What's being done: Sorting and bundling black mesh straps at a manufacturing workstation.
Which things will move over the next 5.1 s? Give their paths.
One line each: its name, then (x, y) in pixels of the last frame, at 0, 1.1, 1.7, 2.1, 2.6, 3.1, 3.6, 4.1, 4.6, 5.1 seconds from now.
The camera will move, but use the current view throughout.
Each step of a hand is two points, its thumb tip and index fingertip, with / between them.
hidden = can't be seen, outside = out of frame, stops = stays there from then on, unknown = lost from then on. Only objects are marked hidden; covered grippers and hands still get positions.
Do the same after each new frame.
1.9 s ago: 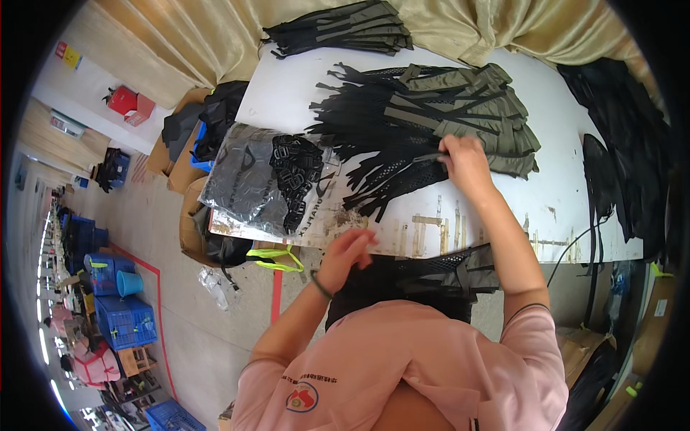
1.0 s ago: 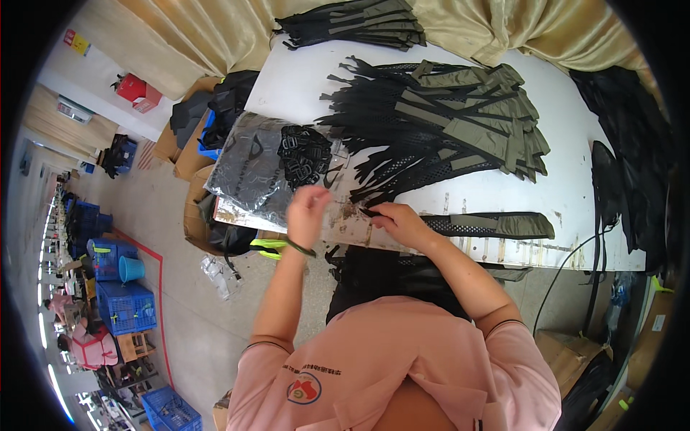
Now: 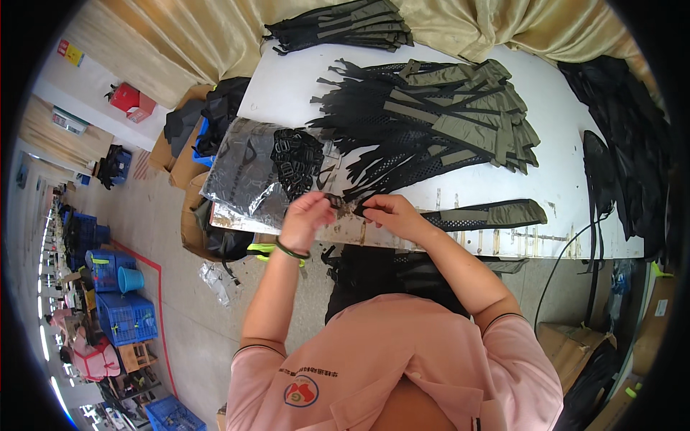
olive and black mesh strap: (460, 218) (456, 211) (460, 219) (458, 211) (451, 209) (454, 209) (465, 216) (472, 246) stops
olive and black mesh strap: hidden hidden hidden hidden hidden hidden hidden (435, 140) (447, 218) (450, 220)
black plastic buckle: (335, 201) (365, 226) (367, 224) (370, 214) (376, 217) (384, 215) (379, 241) hidden hidden hidden
left hand: (326, 201)/(327, 198) (359, 217)/(364, 219) (360, 216)/(361, 220) (368, 209)/(367, 213) (373, 212)/(368, 211) (386, 232)/(378, 216) (380, 255)/(377, 242) (365, 218)/(377, 216) (348, 183)/(362, 182) (310, 180)/(301, 173)
right hand: (367, 214)/(363, 213) (377, 230)/(374, 225) (381, 229)/(377, 224) (383, 221)/(379, 216) (380, 229)/(386, 217) (387, 219)/(394, 213) (389, 216)/(388, 213) (459, 160)/(444, 142) (482, 226)/(472, 211) (369, 215)/(360, 208)

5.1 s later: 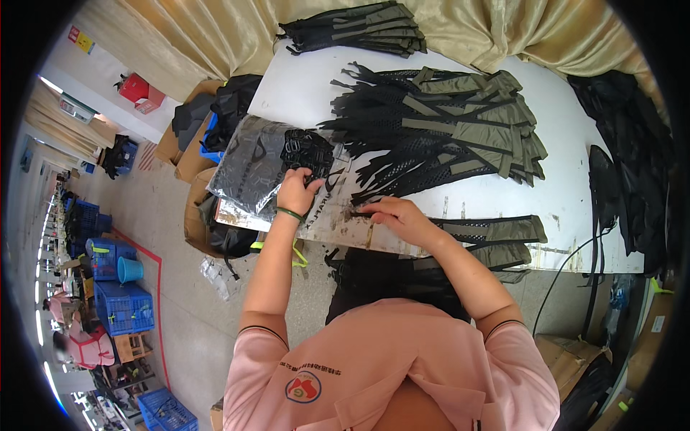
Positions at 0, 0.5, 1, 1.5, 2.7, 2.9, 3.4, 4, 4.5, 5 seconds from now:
olive and black mesh strap: (457, 228) (466, 231) (472, 233) (471, 235) (470, 234) (472, 234) (470, 234) (471, 234) (473, 233) (467, 224)
black plastic buckle: (308, 179) (340, 189) (370, 213) (372, 207) (379, 210) (380, 210) (380, 211) (380, 213) (381, 218) (377, 206)
left hand: (321, 181)/(313, 173) (338, 194)/(338, 183) (366, 212)/(368, 200) (369, 215)/(368, 202) (375, 223)/(374, 211) (375, 224)/(376, 212) (372, 224)/(373, 213) (372, 225)/(372, 217) (371, 226)/(374, 219) (374, 228)/(375, 224)
right hand: (378, 219)/(370, 212) (374, 217)/(370, 216) (381, 221)/(376, 226) (381, 217)/(377, 220) (386, 215)/(381, 215) (388, 218)/(383, 217) (385, 221)/(381, 221) (387, 223)/(383, 224) (388, 229)/(385, 231) (388, 213)/(386, 209)

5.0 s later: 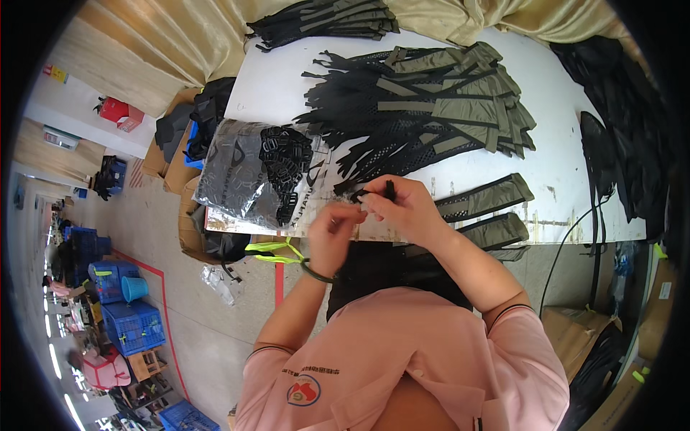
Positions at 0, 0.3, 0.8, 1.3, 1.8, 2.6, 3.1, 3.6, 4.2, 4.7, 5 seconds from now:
black plastic buckle: (358, 197) (345, 186) (332, 175) (333, 185) (348, 205) (356, 206) (365, 211) (366, 209) (367, 208) stops
left hand: (360, 219)/(360, 215) (330, 189)/(333, 186) (334, 183)/(332, 169) (330, 185)/(332, 183) (336, 203)/(346, 201) (345, 197)/(361, 200) (354, 200)/(366, 204) (360, 199)/(361, 204) (362, 193)/(365, 202) (362, 192)/(357, 195) (361, 195)/(355, 196)
right hand: (370, 203)/(368, 199) (381, 183)/(373, 180) (370, 200)/(361, 196) (366, 200)/(359, 196) (367, 208)/(360, 205) (374, 212)/(367, 208) (378, 217)/(373, 214) (380, 219)/(380, 213) (380, 215)/(376, 210) (383, 208)/(381, 200) (375, 215)/(382, 202)

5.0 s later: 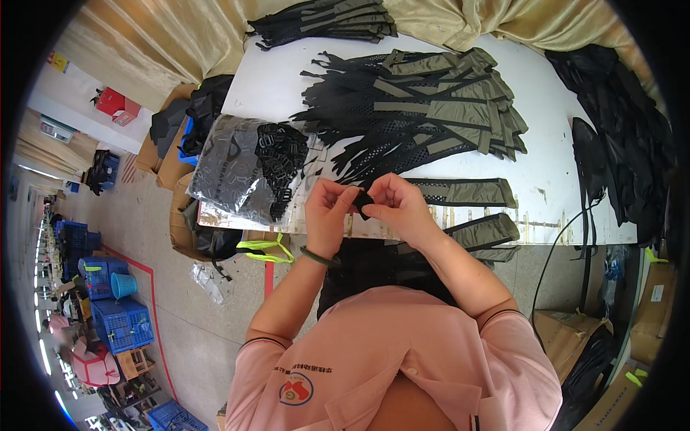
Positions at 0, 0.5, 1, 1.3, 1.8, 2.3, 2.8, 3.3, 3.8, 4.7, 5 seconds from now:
olive and black mesh strap: (442, 192) (441, 191) (447, 193) (431, 235) (431, 235) (431, 235) (431, 235) hidden hidden hidden hidden
olive and black mesh strap: hidden hidden hidden hidden (436, 171) (425, 171) (434, 199) (440, 214) (444, 213) (450, 213) (450, 219)
pile of olive and black mesh straps: (410, 107) (410, 107) (410, 107) (414, 105) (417, 124) (410, 123) stops
black plastic buckle: (361, 200) (371, 204) (375, 222) hidden hidden hidden hidden hidden hidden hidden hidden
black plastic buckle: hidden hidden hidden hidden hidden hidden hidden hidden (275, 161) (349, 215) (350, 213)
left hand: (353, 191)/(347, 192) (376, 223)/(369, 208) (380, 236)/(376, 222) (336, 254)/(336, 253) (324, 251)/(314, 242) (345, 181)/(354, 180) (332, 182)/(332, 178) (306, 182)/(302, 182) (280, 166)/(271, 164) (342, 205)/(345, 208) (343, 204)/(346, 207)
right hand: (367, 211)/(374, 199) (373, 210)/(384, 198) (376, 205)/(376, 207) (420, 130)/(426, 101) (441, 180)/(448, 145) (404, 160)/(400, 150) (429, 193)/(423, 190) (349, 209)/(343, 201) (346, 207)/(343, 204) (361, 222)/(359, 217) (363, 216)/(361, 212)

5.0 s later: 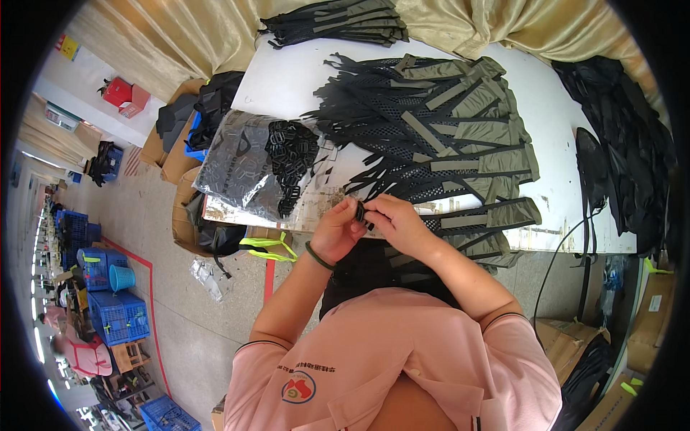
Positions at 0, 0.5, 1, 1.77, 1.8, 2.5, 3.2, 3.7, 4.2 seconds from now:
black plastic buckle: (360, 212) (364, 213) (367, 211) (374, 216) (374, 216) hidden hidden hidden hidden
black plastic buckle: hidden hidden hidden hidden hidden hidden (300, 161) (329, 184) (338, 191)
left hand: (352, 203)/(356, 207) (354, 204)/(360, 207) (364, 206)/(362, 205) (379, 230)/(372, 211) (379, 231)/(373, 213) (356, 267)/(352, 247) (308, 170)/(297, 159) (327, 187)/(325, 181) (336, 196)/(337, 190)
right hand: (373, 216)/(371, 211) (376, 219)/(370, 211) (373, 226)/(375, 216) (380, 216)/(392, 209) (381, 215)/(392, 208) (394, 189)/(393, 181) (368, 193)/(363, 188) (348, 201)/(340, 189) (353, 200)/(350, 200)

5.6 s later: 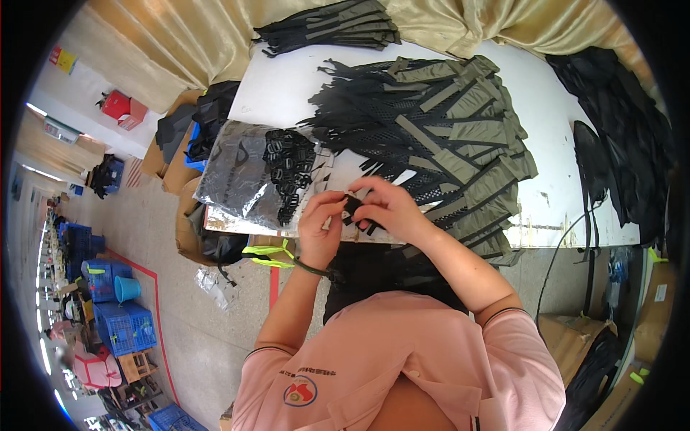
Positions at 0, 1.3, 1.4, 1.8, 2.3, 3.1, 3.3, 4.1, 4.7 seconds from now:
olive and black mesh strap: (445, 209) (452, 228) (451, 227) (436, 237) (435, 231) (419, 262) (419, 262) hidden hidden
olive and black mesh strap: hidden hidden hidden hidden (448, 183) (419, 181) (413, 215) (442, 219) (447, 217)
black plastic buckle: (350, 204) (363, 220) (361, 222) (364, 242) hidden hidden hidden hidden hidden
left hand: (339, 212)/(344, 206) (371, 234)/(365, 217) (371, 236)/(364, 219) (371, 254)/(367, 237) (341, 261)/(336, 260) (361, 212)/(377, 212) (349, 181)/(365, 181) (298, 177)/(296, 175) (306, 189)/(298, 178)
right hand: (360, 212)/(355, 203) (366, 219)/(375, 209) (369, 216)/(372, 209) (402, 202)/(403, 202) (462, 226)/(467, 218) (440, 186)/(443, 178) (460, 228)/(459, 222) (358, 214)/(350, 204) (351, 221)/(346, 216)

